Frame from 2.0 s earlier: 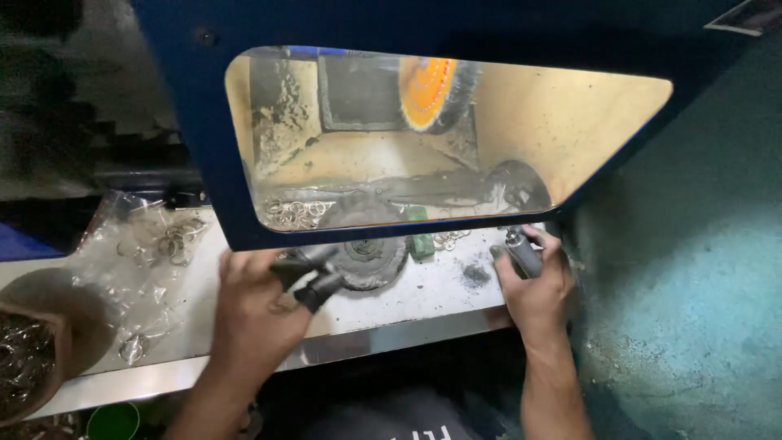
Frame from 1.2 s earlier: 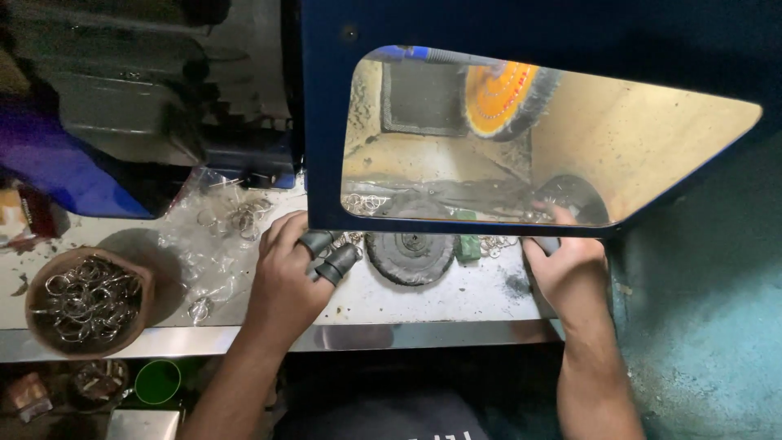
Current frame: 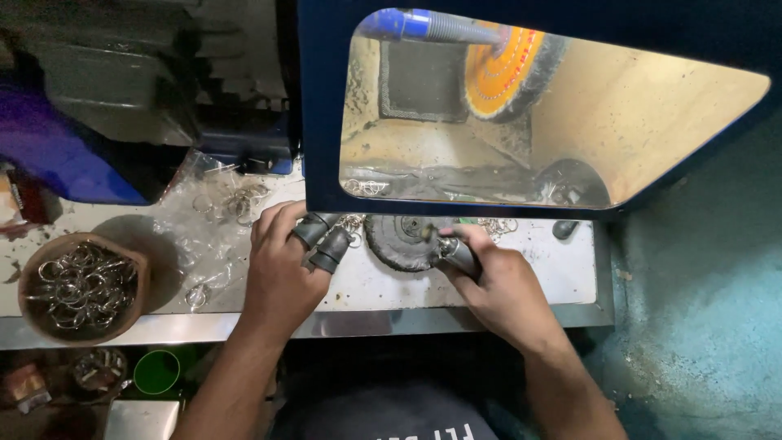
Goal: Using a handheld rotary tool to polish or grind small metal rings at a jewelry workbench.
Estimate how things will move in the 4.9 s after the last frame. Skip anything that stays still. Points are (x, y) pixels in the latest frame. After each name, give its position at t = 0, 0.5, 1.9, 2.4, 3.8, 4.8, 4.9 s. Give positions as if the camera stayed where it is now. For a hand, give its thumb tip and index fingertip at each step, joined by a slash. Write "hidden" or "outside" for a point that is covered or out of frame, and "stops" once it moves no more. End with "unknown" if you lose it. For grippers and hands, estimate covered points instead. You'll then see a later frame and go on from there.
grey handheld rotary tool: (459, 255) (464, 245) (492, 265) (467, 264) (469, 267) (474, 269) (495, 268)
small silver ring: (351, 226) (421, 271) (435, 265) stops
left hand: (336, 234)/(320, 234) (404, 280)/(392, 264) (409, 272)/(413, 261) (407, 265)/(414, 262) (407, 267)/(413, 266) (415, 263)/(414, 262) (421, 265)/(414, 260)
right hand: (447, 272)/(449, 234) (450, 266)/(460, 234) (485, 272)/(495, 255) (449, 272)/(465, 255) (452, 275)/(466, 258) (461, 270)/(472, 256) (480, 271)/(497, 259)

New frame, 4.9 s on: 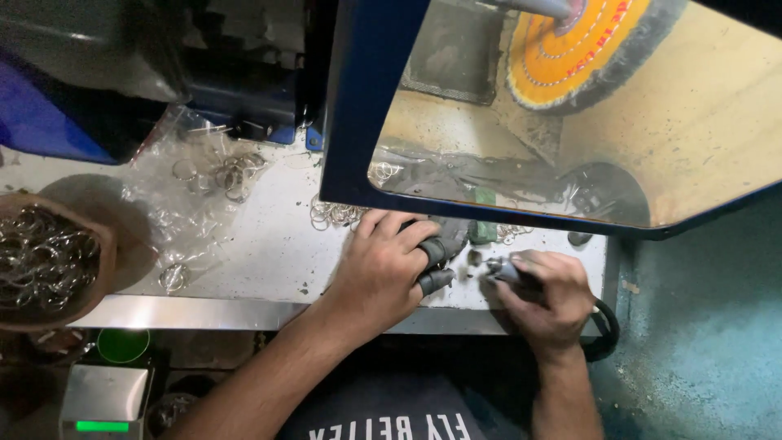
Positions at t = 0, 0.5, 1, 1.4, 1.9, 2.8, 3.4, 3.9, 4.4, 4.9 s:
grey handheld rotary tool: (513, 274) (540, 273) (542, 271) (549, 274) (567, 243) (503, 261) (480, 247) (477, 258) (460, 261) (512, 281)
small silver ring: (450, 265) (449, 266) (430, 257) hidden hidden hidden hidden hidden hidden hidden
small silver ring: hidden hidden hidden hidden hidden (443, 289) hidden hidden hidden (443, 262)
left hand: (436, 264)/(429, 258) (430, 265)/(422, 263) (405, 270)/(414, 237) (345, 222)/(306, 209) (429, 297)/(421, 264) (415, 302)/(429, 276) (412, 302)/(438, 278) (412, 305)/(419, 264) (414, 281)/(415, 253) (422, 279)/(430, 248)
right hand: (495, 275)/(517, 264) (521, 266)/(546, 263) (526, 267)/(547, 260) (537, 269)/(557, 260) (547, 243)/(568, 233) (484, 277)/(484, 233) (473, 265)/(471, 220) (471, 274)/(475, 224) (452, 277)/(469, 236) (489, 285)/(515, 270)

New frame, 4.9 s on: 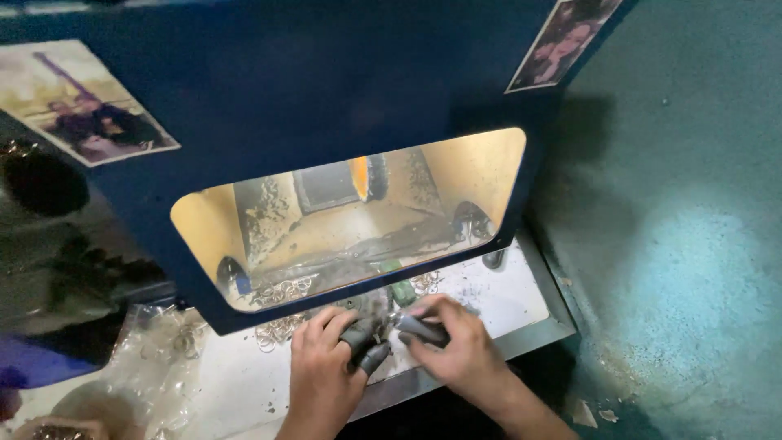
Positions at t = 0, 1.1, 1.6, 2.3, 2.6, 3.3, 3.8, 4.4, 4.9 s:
grey handheld rotary tool: (422, 329) (414, 299) (425, 301) (423, 309) (424, 326) (414, 331) stops
left hand: (370, 357)/(363, 328) (371, 345)/(359, 341) (358, 352)/(355, 335) (364, 348)/(357, 339) (354, 355)/(357, 348) (350, 361)/(358, 353) (348, 358)/(358, 354) (357, 350)/(360, 345) (352, 354)/(360, 347)
right hand: (407, 341)/(417, 319) (390, 328)/(424, 287) (400, 327)/(425, 278) (418, 321)/(427, 290) (416, 335)/(421, 312) (405, 347)/(407, 319) (405, 344)/(407, 317) (406, 345)/(412, 317) (411, 346)/(408, 320)

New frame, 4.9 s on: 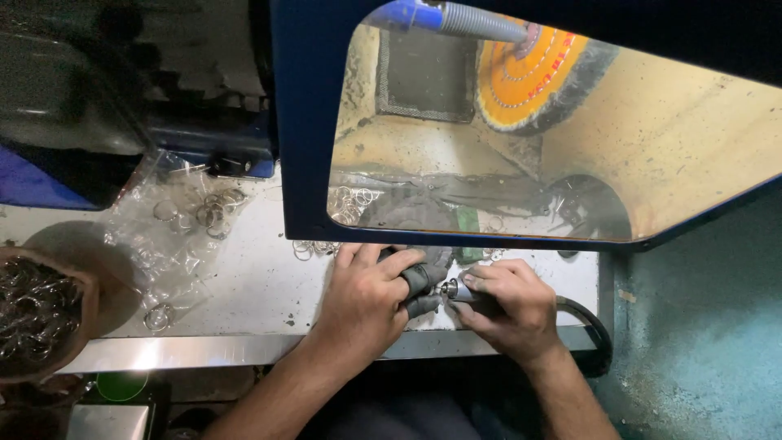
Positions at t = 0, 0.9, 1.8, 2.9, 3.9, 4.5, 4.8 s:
grey handheld rotary tool: (470, 292) (543, 300) (566, 283) (525, 276) (450, 291) (534, 267) (522, 255)
left hand: (397, 294)/(409, 289) (425, 306)/(419, 266) (383, 320)/(376, 272) (396, 325)/(392, 284) (389, 308)/(406, 288) (435, 305)/(417, 282) (434, 305)/(422, 274)
right hand: (457, 304)/(469, 278) (524, 301)/(549, 285) (555, 278)/(572, 265) (504, 293)/(517, 244) (439, 305)/(453, 265) (499, 277)/(528, 278) (501, 261)/(500, 221)

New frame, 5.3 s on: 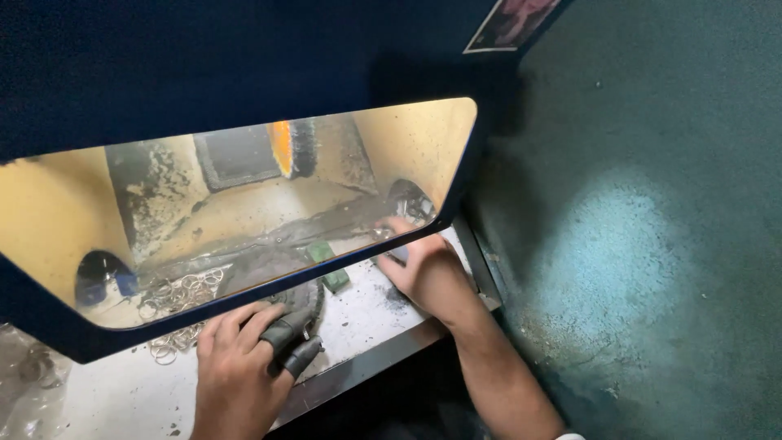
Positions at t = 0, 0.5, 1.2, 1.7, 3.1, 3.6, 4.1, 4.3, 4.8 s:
grey handheld rotary tool: (398, 253) (366, 255) (403, 263) (352, 315) (345, 317) (346, 316) (373, 309) (440, 273) (434, 261)
green polishing compound block: (329, 266) (327, 247) (318, 250) (312, 253) stops
left hand: (312, 347)/(291, 328) (314, 344)/(286, 337) (317, 336)/(289, 333) (279, 346)/(284, 345) (278, 347)/(291, 341) (283, 343)/(292, 342) (275, 347)/(286, 347) (276, 352)/(282, 347) (204, 363)/(146, 367)
right hand: (381, 255)/(378, 228) (360, 262)/(353, 230) (396, 265)/(406, 243) (335, 331)/(346, 306) (329, 331)/(337, 309) (332, 329)/(337, 309) (357, 322)/(366, 297) (411, 276)/(440, 255) (412, 266)/(424, 247)

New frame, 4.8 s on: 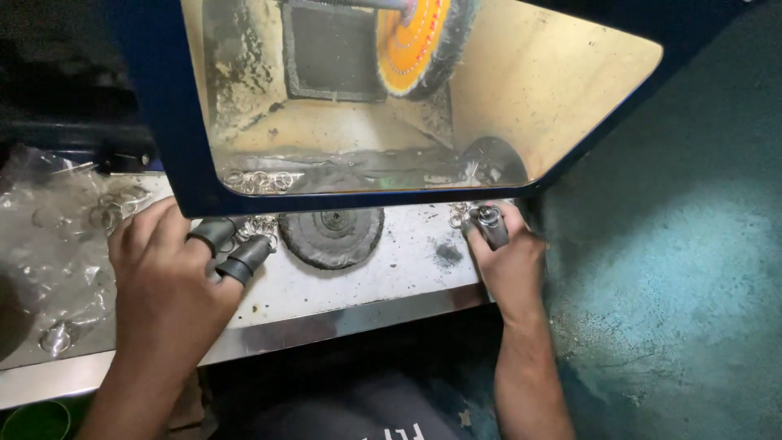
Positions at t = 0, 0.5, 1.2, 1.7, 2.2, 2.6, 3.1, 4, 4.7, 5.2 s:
grey handheld rotary tool: (492, 227) (492, 224) (384, 229) (409, 230) (407, 230) (413, 233) (449, 227) (401, 255) stops
small silver ring: hidden hidden (310, 273) (368, 258) (363, 258) (363, 262) (361, 261) (363, 259) (363, 262) (366, 265)
left hand: (255, 260)/(200, 248) (242, 246)/(207, 222) (291, 299)/(291, 254) (342, 270)/(337, 262) (336, 266)/(334, 261) (335, 268)/(337, 263) (340, 267)/(342, 261) (339, 263)/(342, 260) (335, 265)/(344, 264) (353, 269)/(344, 266)
right hand: (467, 226)/(486, 211) (470, 225)/(489, 208) (365, 256)/(384, 227) (381, 258)/(409, 226) (373, 253)/(407, 217) (381, 259)/(418, 218) (433, 229)/(460, 221) (377, 266)/(396, 246) stops

